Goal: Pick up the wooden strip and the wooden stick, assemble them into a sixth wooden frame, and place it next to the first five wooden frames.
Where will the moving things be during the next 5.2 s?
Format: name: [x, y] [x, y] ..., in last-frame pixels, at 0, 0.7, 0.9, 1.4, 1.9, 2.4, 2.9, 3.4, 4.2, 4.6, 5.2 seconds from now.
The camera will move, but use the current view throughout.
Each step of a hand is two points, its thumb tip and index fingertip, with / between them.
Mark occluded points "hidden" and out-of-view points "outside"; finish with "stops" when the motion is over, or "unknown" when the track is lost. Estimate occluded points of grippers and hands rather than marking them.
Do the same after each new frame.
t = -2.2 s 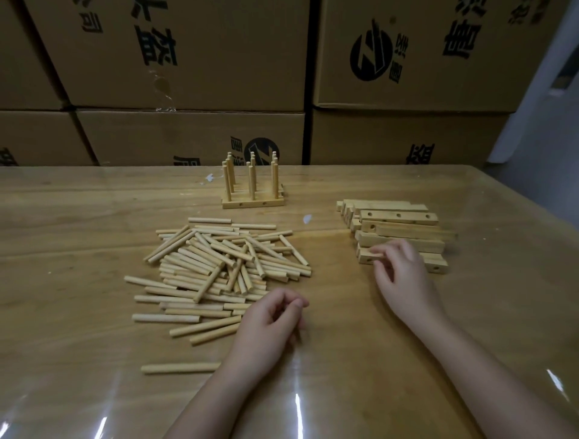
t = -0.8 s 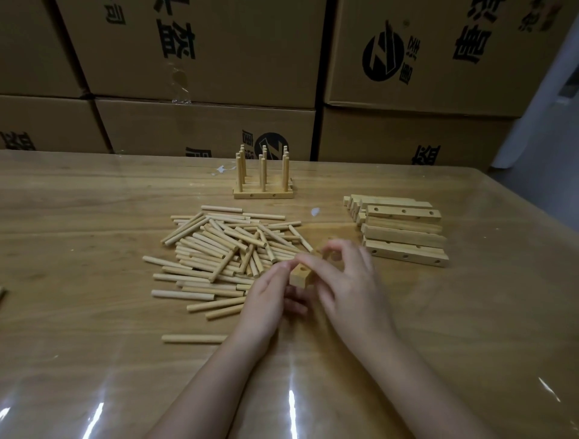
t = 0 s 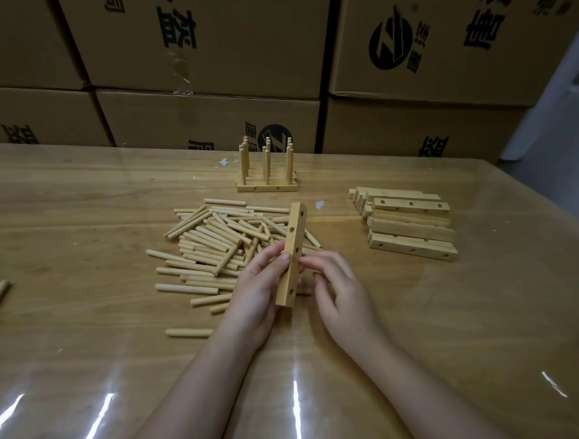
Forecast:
wooden strip with holes: [291, 254] [287, 251] [288, 252] [288, 252] [287, 251] [278, 248] [278, 263] [299, 277] [306, 284] [308, 287] [308, 288]
round wooden stick: hidden hidden hidden [313, 273] [323, 265] [320, 278] [327, 261] [337, 255] [351, 254] [354, 255] [354, 258]
left hand: [291, 257]/[294, 241] [283, 257]/[284, 239] [285, 257]/[286, 239] [285, 259]/[287, 241] [284, 258]/[284, 239] [278, 252]/[279, 238] [278, 250]/[280, 227] [303, 258]/[311, 237] [310, 265]/[315, 239] [311, 268]/[320, 242] [313, 270]/[320, 243]
right hand: [317, 274]/[300, 257] [302, 285]/[304, 279] [302, 282]/[306, 281] [314, 270]/[314, 268] [340, 250]/[336, 253] [307, 276]/[305, 272] [320, 263]/[315, 255] [334, 254]/[330, 243] [340, 256]/[335, 246] stops

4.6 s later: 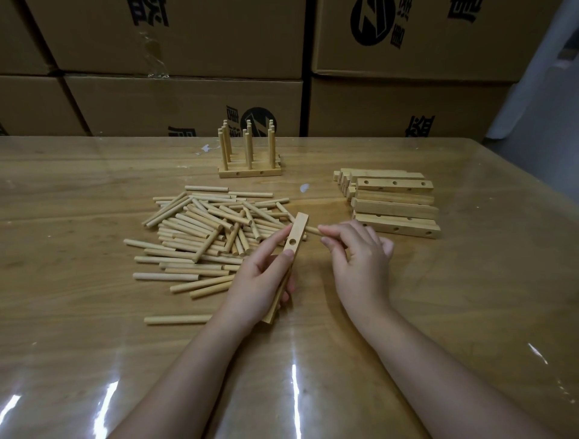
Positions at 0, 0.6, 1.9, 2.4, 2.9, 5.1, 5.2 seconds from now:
wooden strip with holes: [286, 268] [287, 269] [283, 267] [284, 269] [287, 272] [269, 256] [265, 254]
round wooden stick: [335, 235] [335, 238] [329, 235] [331, 239] [334, 242] hidden [292, 204]
round wooden stick: [180, 320] [180, 320] [180, 320] [180, 320] [180, 320] [271, 222] [305, 223]
left hand: [291, 250]/[299, 222] [293, 252]/[300, 224] [287, 247]/[292, 224] [287, 250]/[297, 225] [292, 252]/[300, 226] [260, 237]/[268, 233] [257, 234]/[268, 235]
right hand: [323, 238]/[317, 228] [323, 237]/[318, 230] [320, 235]/[321, 228] [326, 237]/[320, 232] [329, 237]/[318, 235] [256, 218]/[252, 203] [295, 222]/[289, 212]

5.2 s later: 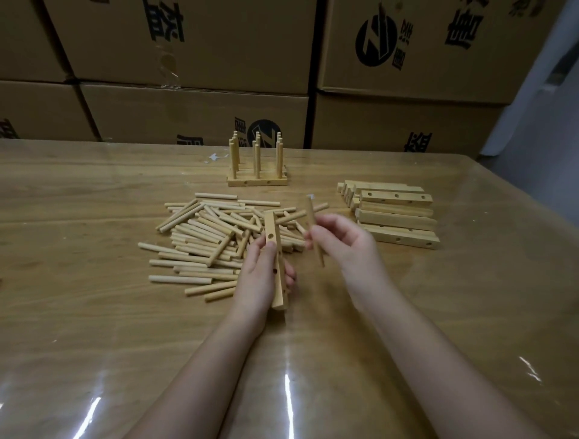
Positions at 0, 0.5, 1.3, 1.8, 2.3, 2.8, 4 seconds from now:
round wooden stick: [302, 214] [293, 200] [307, 208] [312, 212] [314, 215] [315, 217] [317, 223]
round wooden stick: [315, 232] [319, 255] [308, 260] [313, 254] [314, 254] [315, 255] [319, 261]
left hand: [269, 241]/[278, 242] [265, 239]/[290, 242] [273, 239]/[288, 252] [280, 239]/[290, 250] [283, 240]/[291, 251] [284, 240]/[293, 250] [289, 244]/[295, 254]
right hand: [308, 230]/[302, 221] [319, 250]/[308, 245] [302, 261]/[294, 250] [308, 257]/[301, 246] [310, 256]/[303, 247] [309, 256]/[303, 249] [310, 257]/[303, 252]

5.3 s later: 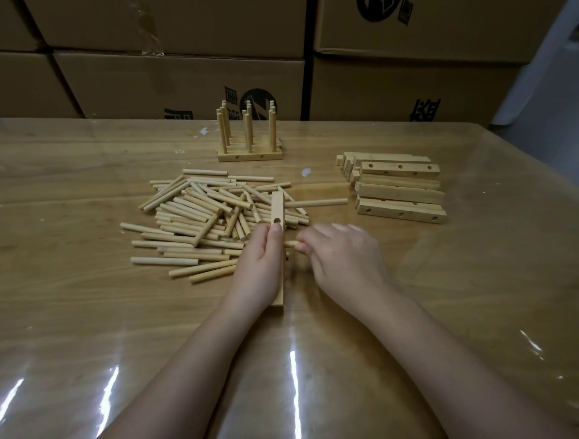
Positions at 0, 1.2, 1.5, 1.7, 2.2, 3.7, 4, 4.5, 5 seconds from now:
wooden strip with holes: [279, 248] [279, 247] [283, 251] [284, 252] [283, 248] [255, 234] stops
round wooden stick: [316, 203] [315, 203] [321, 205] [323, 208] [322, 208] [271, 173] [273, 174] [272, 173] [266, 171]
round wooden stick: [312, 244] [312, 244] [315, 248] [317, 251] [315, 248] [284, 206] [286, 206] [285, 205] [280, 202]
round wooden stick: hidden hidden hidden hidden hidden [312, 238] [302, 292] [301, 273] [300, 256]
left hand: [275, 221]/[285, 239] [270, 221]/[284, 239] [279, 226]/[290, 244] [283, 227]/[291, 247] [280, 225]/[289, 241] [239, 213]/[263, 224] [240, 213]/[266, 229] [239, 213]/[265, 233] [236, 213]/[260, 226]
right hand: [301, 242]/[302, 248] [293, 241]/[298, 248] [296, 249]/[301, 252] [290, 241]/[290, 243] [291, 243]/[291, 243] [318, 229]/[327, 194] [289, 251]/[288, 229] [262, 290]/[264, 261] [289, 249]/[283, 233]

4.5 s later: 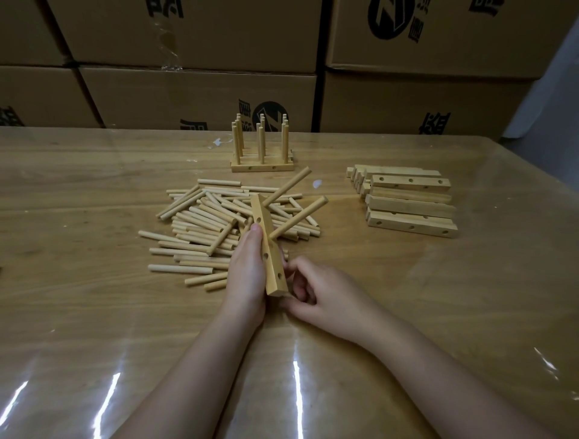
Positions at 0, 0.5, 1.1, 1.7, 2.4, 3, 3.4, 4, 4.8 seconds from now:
wooden strip with holes: [270, 245] [266, 244] [264, 244] [251, 242] [254, 243] [254, 243] [260, 244] [264, 244] [253, 243]
round wooden stick: [287, 186] [281, 185] [278, 185] [260, 180] [275, 188] [278, 191] [286, 195] [293, 199] [271, 189]
round wooden stick: [299, 217] [293, 215] [290, 213] [275, 209] [290, 220] [293, 225] [299, 231] [304, 235] [289, 220]
round wooden stick: [312, 285] [312, 267] [317, 244] [298, 268] [300, 269] [300, 271] [305, 275] [307, 280] [302, 259]
left hand: [253, 224]/[278, 244] [251, 224]/[274, 237] [249, 224]/[273, 233] [235, 222]/[258, 230] [248, 221]/[263, 231] [248, 221]/[262, 234] [253, 221]/[266, 237] [260, 222]/[271, 235] [242, 221]/[260, 231]
right hand: [275, 300]/[277, 272] [302, 261]/[296, 244] [327, 244]/[314, 244] [291, 271]/[279, 261] [289, 272]/[284, 266] [287, 275]/[285, 270] [284, 279]/[282, 274] [287, 279]/[282, 275] [314, 253]/[308, 251]

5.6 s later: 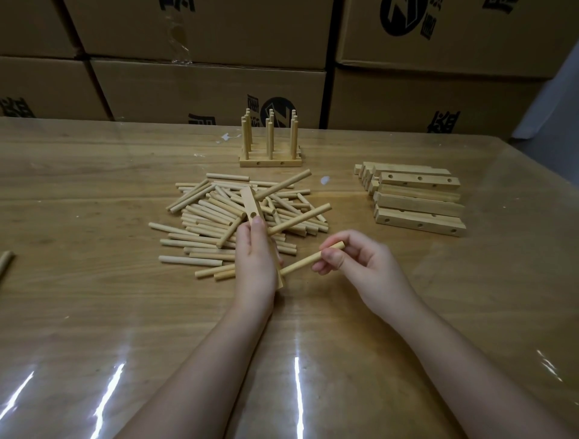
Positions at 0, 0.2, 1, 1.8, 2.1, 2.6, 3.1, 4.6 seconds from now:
wooden strip with holes: [263, 238] [264, 238] [289, 246] [293, 245] [306, 254] [310, 258] [285, 222] [281, 179]
round wooden stick: [283, 185] [285, 185] [320, 201] [332, 204] [347, 221] [350, 222] [271, 169] [257, 152]
round wooden stick: [299, 219] [301, 219] [325, 239] [335, 243] [348, 261] [353, 262] [308, 188] [285, 154]
round wooden stick: [312, 259] [313, 259] [331, 281] [332, 286] [338, 302] [346, 305] [342, 210] [311, 156]
left hand: [252, 217]/[270, 227] [253, 216]/[271, 227] [287, 223]/[295, 243] [295, 223]/[309, 240] [312, 232]/[332, 245] [318, 238]/[323, 256] [286, 221]/[286, 221] [311, 254]/[318, 245]
right hand: [324, 251]/[317, 251] [324, 253]/[317, 252] [343, 236]/[328, 235] [382, 206]/[358, 214] [364, 222]/[353, 221] [368, 218]/[356, 220] [351, 227]/[337, 229] [309, 177]/[310, 171]

